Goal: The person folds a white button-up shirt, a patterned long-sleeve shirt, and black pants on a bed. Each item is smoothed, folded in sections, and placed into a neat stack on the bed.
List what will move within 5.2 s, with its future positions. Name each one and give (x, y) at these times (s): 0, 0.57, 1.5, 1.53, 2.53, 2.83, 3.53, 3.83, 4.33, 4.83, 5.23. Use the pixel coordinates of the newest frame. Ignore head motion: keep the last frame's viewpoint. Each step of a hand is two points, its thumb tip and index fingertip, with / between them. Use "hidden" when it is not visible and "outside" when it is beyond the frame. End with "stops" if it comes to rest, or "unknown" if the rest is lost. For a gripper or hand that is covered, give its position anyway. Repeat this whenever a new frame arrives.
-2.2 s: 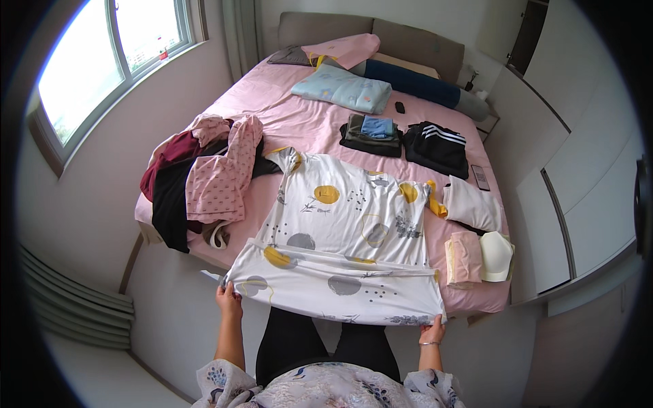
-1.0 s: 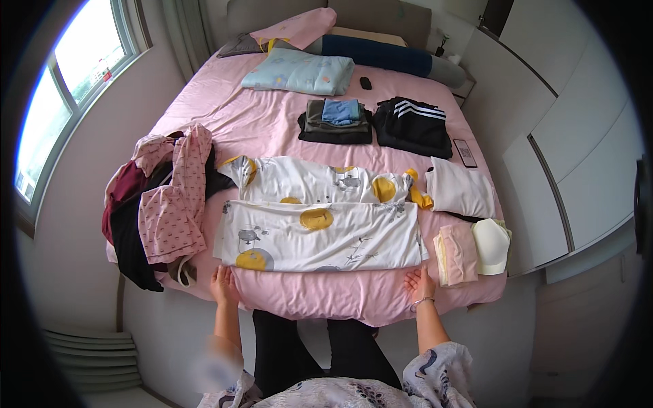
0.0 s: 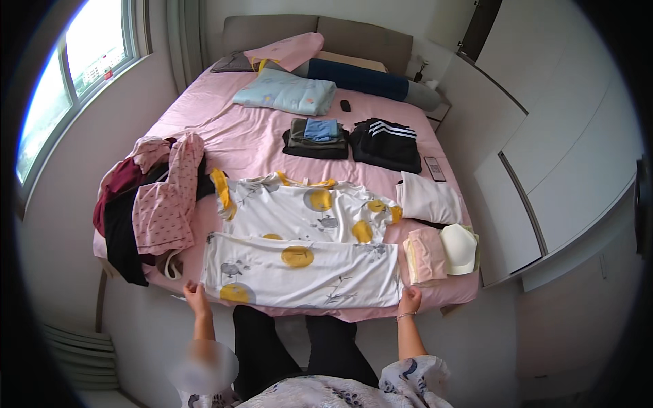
white nightshirt with yellow and gray pattern: (304, 245) (313, 245) (317, 249) (318, 249) (316, 259) (304, 242) (307, 239) (299, 242) (292, 233) (294, 236) (304, 239)
left hand: (199, 284)/(192, 279) (282, 261)/(273, 245) (335, 193)/(333, 190) (335, 190)/(333, 188) (305, 233)/(305, 215) (229, 200)/(220, 195) (211, 213)/(215, 211) (210, 194)/(218, 195) (194, 191)/(197, 188) (199, 204)/(203, 204) (203, 200)/(209, 199)
right hand: (405, 289)/(411, 286) (402, 214)/(402, 214) (422, 193)/(424, 192) (423, 194)/(425, 193) (413, 233)/(418, 235) (400, 218)/(405, 217) (301, 177)/(301, 183) (282, 179)/(286, 184) (292, 159)/(294, 159) (297, 199)/(295, 189) (346, 171)/(348, 164)

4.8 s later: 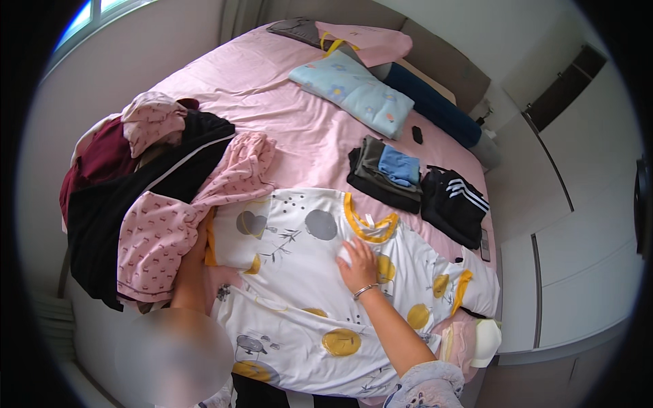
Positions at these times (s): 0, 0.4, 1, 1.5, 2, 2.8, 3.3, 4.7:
white nightshirt with yellow and gray pattern: (326, 291) (336, 291) (334, 289) (330, 294) (344, 299) (352, 302) (356, 302) (341, 298)
left hand: (208, 212)/(212, 210) (215, 210)/(223, 207) (214, 212)/(221, 208) (219, 218)/(221, 216) (253, 195)/(256, 195) (299, 267)/(294, 259) (314, 276)/(307, 250) (314, 277)/(307, 251)
right hand: (348, 252)/(351, 238) (406, 223)/(411, 215) (393, 221)/(408, 210) (369, 295)/(388, 273) (384, 346)/(404, 331) (385, 349)/(405, 335) (450, 308)/(452, 310) (428, 252)/(425, 259)

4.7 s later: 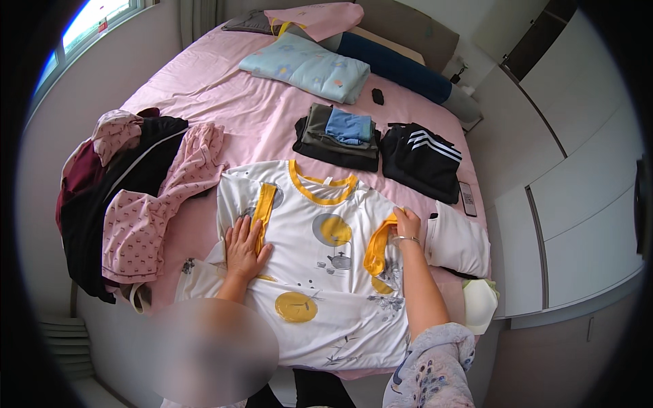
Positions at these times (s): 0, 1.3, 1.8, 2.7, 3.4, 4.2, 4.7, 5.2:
white nightshirt with yellow and gray pattern: (308, 267) (303, 269) (305, 272) (298, 303) (301, 287) (299, 300) (304, 329) (308, 279)
left hand: (268, 246)/(258, 222) (196, 292)/(193, 277) (193, 272)/(193, 265) (174, 374)/(178, 373) (202, 337)/(198, 318) (172, 342)/(169, 342) (138, 349)/(129, 347) (180, 291)/(170, 272)
right hand: (392, 209)/(391, 216) (406, 293)/(417, 278) (413, 303)/(417, 299) (395, 395)/(395, 392) (379, 367)/(389, 356) (406, 369)/(407, 368) (458, 366)/(457, 360) (427, 320)/(428, 311)

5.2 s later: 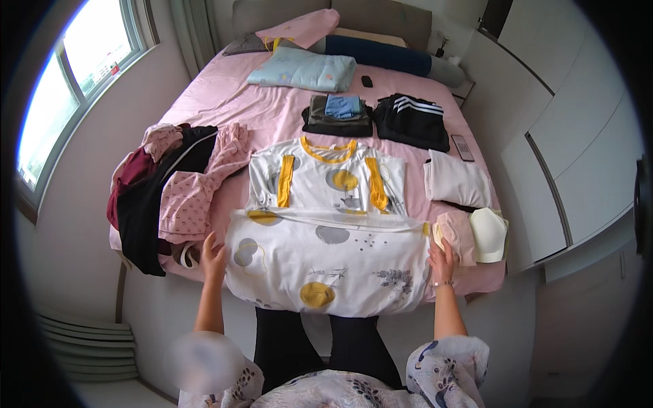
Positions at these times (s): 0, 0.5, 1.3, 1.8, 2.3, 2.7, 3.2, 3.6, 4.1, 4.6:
white nightshirt with yellow and gray pattern: (329, 226) (324, 227) (323, 253) (324, 260) (324, 240) (320, 267) (324, 258) (325, 257) (325, 253) (325, 263)
left hand: (223, 250)/(215, 236) (237, 288)/(244, 286) (201, 307)/(203, 295) (200, 302)/(201, 296) (159, 258)/(163, 248) (188, 313)/(189, 305) (223, 331)/(215, 322) (238, 316)/(234, 316) (249, 322)/(258, 319) (210, 312)/(194, 297)
right hand: (439, 250)/(440, 244) (405, 297)/(394, 298) (455, 311)/(445, 306) (458, 311)/(446, 308) (503, 266)/(488, 263) (465, 320)/(452, 317) (420, 335)/(422, 339) (415, 313)/(418, 314) (401, 328)/(393, 334) (462, 319)/(449, 311)

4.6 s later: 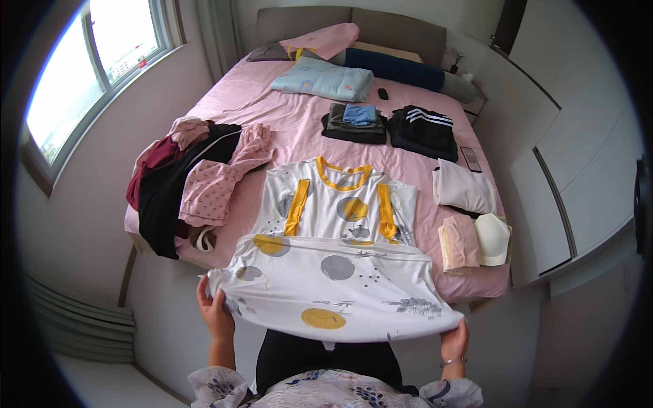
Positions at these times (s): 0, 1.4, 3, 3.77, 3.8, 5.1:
white nightshirt with yellow and gray pattern: (337, 255) (344, 208) (338, 239) (340, 236) (341, 236) (313, 230)
left hand: (222, 290)/(208, 275) (290, 237)/(285, 220) (256, 211)/(256, 204) (288, 231)/(282, 213) (287, 231)/(281, 213) (257, 237)/(259, 235)
right hand: (465, 317)/(452, 310) (394, 258)/(401, 240) (421, 228)/(422, 222) (402, 236)/(411, 222) (403, 236)/(413, 222) (341, 251)/(343, 231)

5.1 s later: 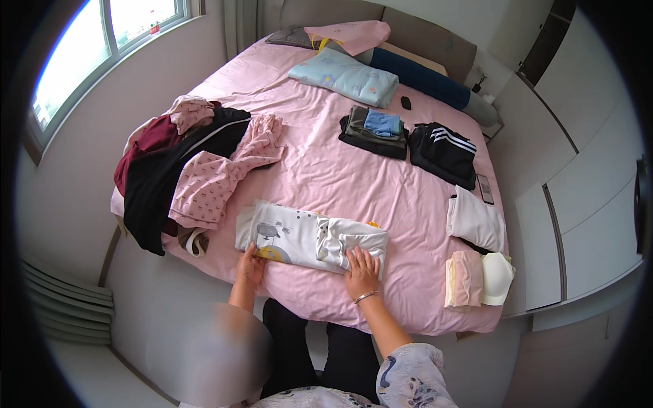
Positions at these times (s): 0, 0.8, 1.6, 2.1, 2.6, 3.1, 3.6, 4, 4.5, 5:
white nightshirt with yellow and gray pattern: (313, 241) (347, 243) (349, 247) (346, 250) (346, 249) (344, 283) (345, 302) (346, 317) (346, 303) (388, 308)
left hand: (253, 245)/(254, 241) (324, 238)/(325, 233) (338, 245)/(340, 226) (334, 245)/(332, 224) (318, 258)/(321, 255) (326, 288)/(330, 284) (330, 299)/(335, 293) (326, 301)/(338, 301) (323, 317)/(329, 301) (370, 300)/(376, 291)
right hand: (343, 272)/(349, 251) (386, 268)/(386, 260) (363, 246)/(370, 229) (365, 248)/(376, 232) (365, 265)/(362, 261) (360, 306)/(351, 302) (360, 301)/(363, 283) (377, 305)/(357, 297) (363, 298)/(363, 290) (418, 304)/(410, 298)

